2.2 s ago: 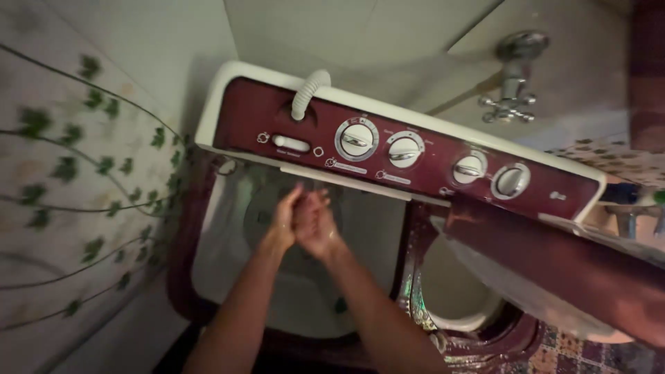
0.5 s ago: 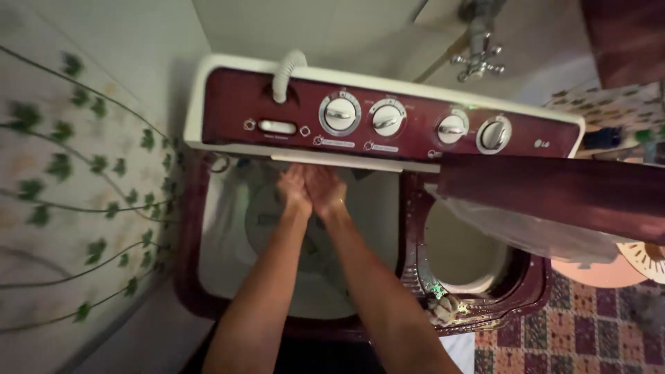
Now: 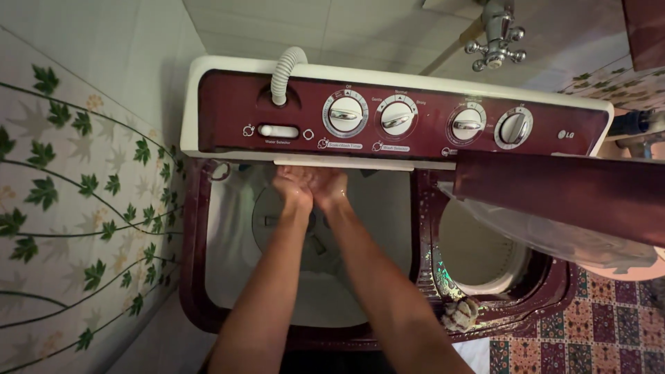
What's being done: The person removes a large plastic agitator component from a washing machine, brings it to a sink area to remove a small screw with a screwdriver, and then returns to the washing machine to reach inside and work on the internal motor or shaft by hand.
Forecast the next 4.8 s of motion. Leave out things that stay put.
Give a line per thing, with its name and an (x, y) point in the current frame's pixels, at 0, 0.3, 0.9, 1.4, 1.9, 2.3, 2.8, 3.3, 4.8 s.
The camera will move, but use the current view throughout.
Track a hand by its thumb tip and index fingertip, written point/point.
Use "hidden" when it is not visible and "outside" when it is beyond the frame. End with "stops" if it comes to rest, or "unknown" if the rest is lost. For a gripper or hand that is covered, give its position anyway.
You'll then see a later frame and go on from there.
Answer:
clear plastic inner spin lid: (551, 235) (551, 235) (551, 235) (551, 235) (551, 235) (611, 214) (554, 212) stops
small crumpled cloth: (460, 314) (460, 314) (460, 314) (460, 314) (482, 317) (526, 300) (557, 232) (511, 245) hidden
left hand: (280, 158)/(287, 159) (281, 184)/(302, 173) (409, 221)/(391, 199) (420, 271)/(402, 237) (473, 300)/(453, 266) (557, 231)/(533, 197) (497, 281)/(480, 245) (368, 296)/(354, 266) (276, 164)/(285, 149)
right hand: (333, 163)/(318, 155) (338, 183)/(332, 177) (409, 233)/(421, 194) (463, 273)/(457, 242) (493, 341)/(489, 302) (538, 314)/(540, 299) (576, 229)/(553, 247) (518, 254)/(509, 251) (318, 170)/(307, 154)

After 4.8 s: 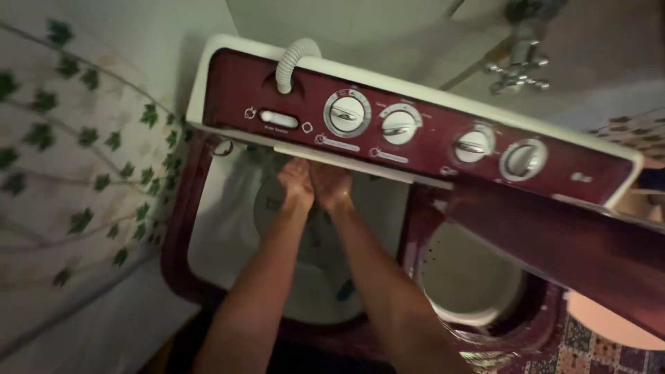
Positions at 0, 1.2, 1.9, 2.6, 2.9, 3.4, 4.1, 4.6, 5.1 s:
left hand: (288, 162)/(301, 150) (377, 238)/(392, 225) (463, 342)/(454, 301) outside/(463, 340) (422, 362)/(417, 322) (279, 197)/(284, 201) (294, 148)/(298, 148) (270, 183)/(286, 180) (295, 153)/(301, 155)
right hand: (328, 177)/(321, 160) (420, 247)/(406, 240) (529, 334)/(549, 306) (466, 337)/(472, 333) (427, 371)/(436, 333) (333, 271)/(333, 252) (340, 143)/(323, 131) (286, 193)/(279, 192) (326, 154)/(315, 151)

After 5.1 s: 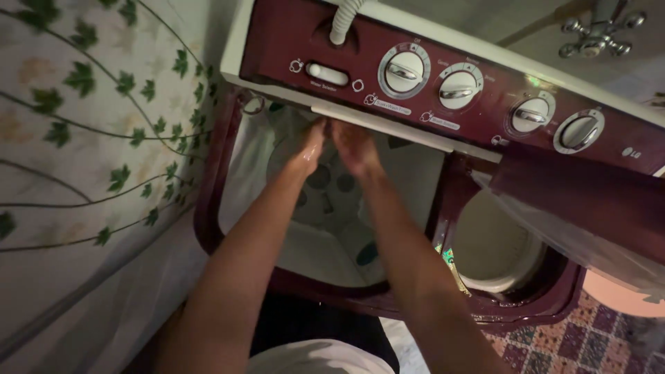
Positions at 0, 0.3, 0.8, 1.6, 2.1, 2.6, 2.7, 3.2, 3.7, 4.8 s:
left hand: (325, 117)/(329, 120) (337, 106)/(342, 118) (323, 98)/(327, 100) (322, 139)/(326, 144) (328, 105)/(331, 111) (317, 148)/(315, 160) (320, 120)/(323, 129) (345, 105)/(353, 111) (328, 109)/(338, 117) (345, 121)/(335, 119)
right hand: (357, 120)/(346, 116) (349, 104)/(338, 106) (365, 111)/(348, 102) (352, 141)/(342, 139) (373, 112)/(358, 102) (346, 149)/(343, 153) (349, 122)/(341, 124) (351, 115)/(342, 110) (348, 114)/(335, 108) (340, 125)/(333, 117)

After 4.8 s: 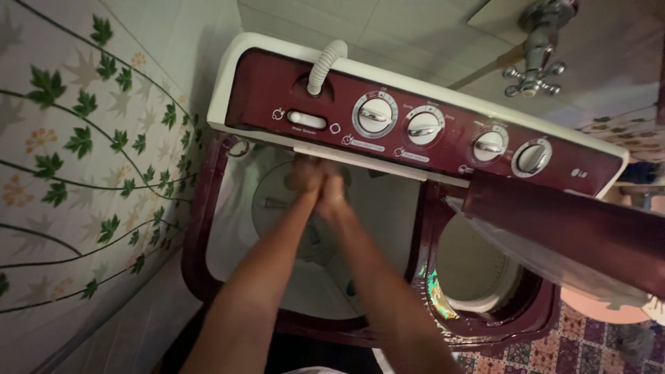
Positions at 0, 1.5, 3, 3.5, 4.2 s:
chrome cross tap handle: (532, 80) (532, 80) (546, 104) (493, 95) outside
white and chrome selector knob: (488, 145) (488, 145) (488, 145) (488, 152) (488, 163)
left hand: (329, 157)/(320, 155) (383, 350)/(367, 354) (540, 122)/(575, 76) (471, 84)/(478, 87) (492, 184)/(475, 170)
right hand: (324, 162)/(317, 154) (399, 344)/(403, 324) (417, 294)/(428, 277) (409, 293)/(417, 275) (414, 299)/(422, 283)

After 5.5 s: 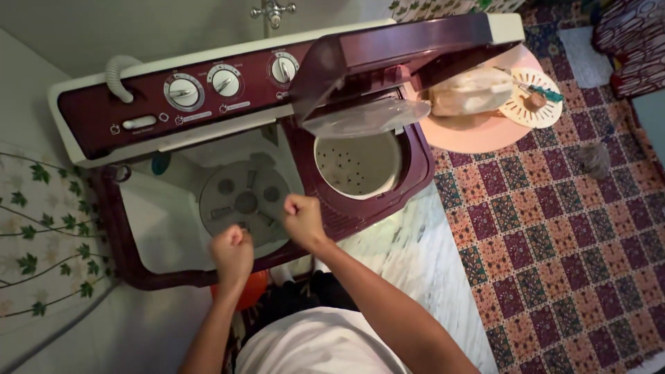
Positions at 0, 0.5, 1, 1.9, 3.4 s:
green-handled screwdriver: (541, 91) (541, 91) (541, 91) (541, 91) (563, 119)
left hand: (242, 236)/(231, 248) (301, 223)/(300, 203) (488, 246)/(492, 236) (525, 179)/(519, 174) (585, 128)/(567, 130)
right hand: (291, 212)/(294, 213) (345, 252)/(342, 229) (515, 267)/(510, 258) (580, 179)/(575, 173) (566, 127)/(558, 127)

